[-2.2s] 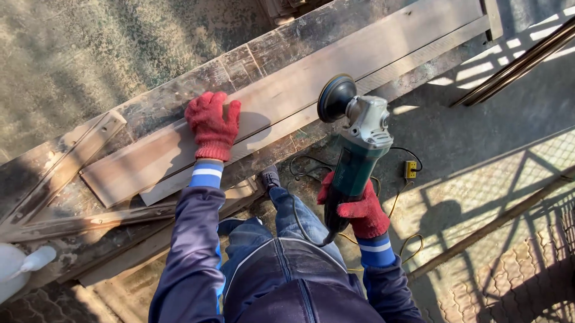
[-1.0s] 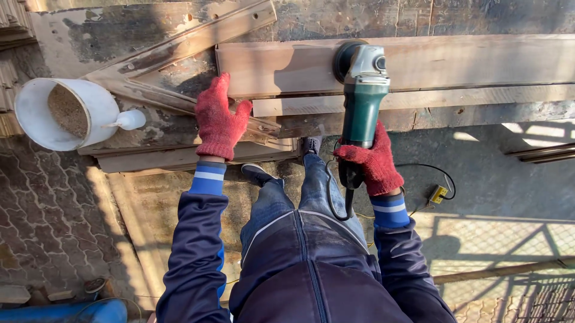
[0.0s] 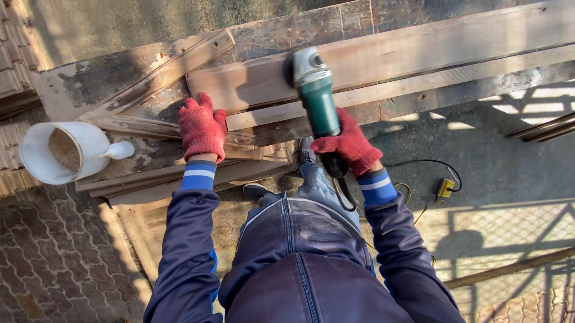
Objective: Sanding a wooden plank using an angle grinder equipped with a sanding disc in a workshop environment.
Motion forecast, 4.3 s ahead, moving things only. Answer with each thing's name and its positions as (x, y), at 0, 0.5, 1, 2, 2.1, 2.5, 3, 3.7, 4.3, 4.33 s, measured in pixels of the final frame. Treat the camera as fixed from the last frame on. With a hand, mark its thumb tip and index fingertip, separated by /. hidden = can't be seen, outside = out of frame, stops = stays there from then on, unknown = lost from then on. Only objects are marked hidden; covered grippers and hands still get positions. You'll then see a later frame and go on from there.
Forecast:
green angle grinder with sanding disc: (317, 103) (359, 94) (442, 74) (425, 73) (415, 74) (312, 93) (469, 62) (314, 87) (431, 67) (443, 66)
wide wooden plank: (377, 57) (383, 52) (385, 51) (385, 51) (381, 54) (392, 49) (391, 49) (387, 48) stops
left hand: (222, 112)/(202, 97) (220, 113)/(201, 98) (219, 114)/(200, 99) (219, 113)/(200, 100) (219, 114)/(200, 100) (218, 115)/(200, 102) (217, 115)/(201, 103) (211, 105)/(207, 106) (219, 114)/(201, 100) (219, 114)/(201, 99)
right hand: (305, 150)/(318, 114) (343, 138)/(356, 108) (418, 111)/(431, 95) (400, 112)/(414, 93) (390, 115)/(404, 93) (312, 140)/(317, 101) (444, 97)/(455, 78) (304, 136)/(312, 97) (403, 105)/(416, 86) (416, 103)/(429, 85)

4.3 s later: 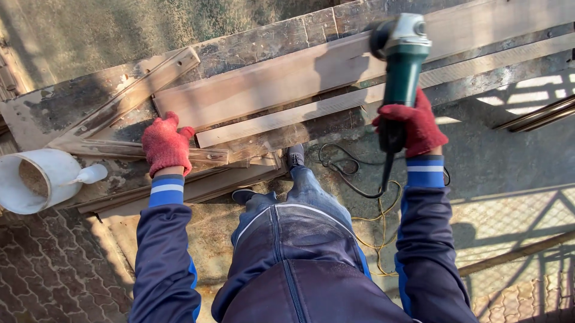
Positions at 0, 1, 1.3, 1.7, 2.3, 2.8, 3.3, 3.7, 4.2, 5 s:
green angle grinder with sanding disc: (402, 74) (270, 138) (362, 116) (331, 93) (252, 130) (410, 89) (414, 124) (377, 114) (353, 99) (316, 102)
wide wooden plank: (346, 61) (326, 69) (324, 63) (318, 50) (319, 52) (338, 41) (357, 63) (339, 66) (316, 72) (327, 63)
left hand: (190, 130)/(171, 116) (192, 128)/(173, 114) (192, 126)/(173, 114) (190, 127)/(174, 114) (186, 126)/(176, 119) (192, 104)/(181, 96) (267, 86)/(256, 70) (219, 86)/(205, 71) (198, 99)/(186, 83) (199, 101)/(188, 83)
right hand: (378, 113)/(392, 93) (264, 185)/(273, 143) (340, 155)/(355, 134) (314, 137)/(329, 111) (256, 178)/(258, 134) (382, 132)/(398, 113) (388, 165)/(402, 141) (364, 159)/(370, 130) (336, 139)/(350, 118) (298, 145)/(313, 112)

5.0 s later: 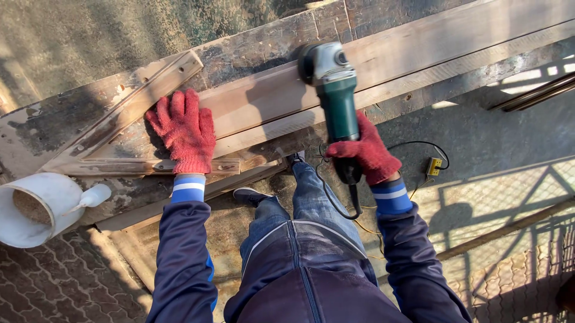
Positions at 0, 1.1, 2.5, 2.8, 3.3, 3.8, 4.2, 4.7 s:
green angle grinder with sanding disc: (338, 106) (296, 129) (371, 124) (394, 115) (275, 151) (386, 117) (370, 107) (320, 127)
wide wooden plank: (350, 65) (343, 70) (331, 76) (331, 75) (330, 75) (342, 73) (353, 71) (371, 65)
left hand: (208, 109)/(194, 90) (205, 106)/(194, 88) (204, 107)/(193, 88) (205, 106)/(194, 87) (197, 104)/(195, 85) (210, 116)/(198, 93) (205, 119)/(199, 92) (198, 122)/(194, 94)
right hand: (321, 154)/(333, 116) (290, 183)/(298, 136) (353, 169)/(364, 137) (373, 157)/(386, 133) (275, 203)/(280, 152) (361, 162)/(376, 130) (354, 153)/(364, 118) (328, 173)/(320, 127)

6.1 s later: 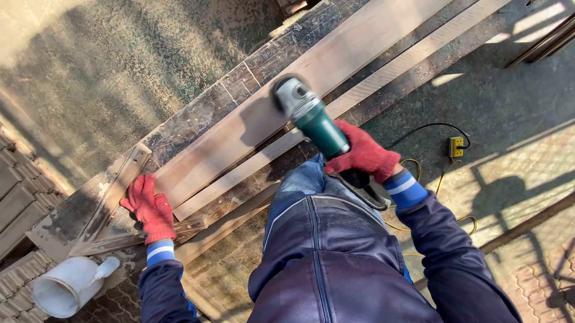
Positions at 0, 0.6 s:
green angle grinder with sanding disc: (318, 127) (491, 40)
wide wooden plank: (305, 76) (338, 48)
left hand: (161, 192)/(153, 172) (251, 133)/(240, 118)
right hand: (322, 173)/(321, 127) (472, 107)/(453, 60)

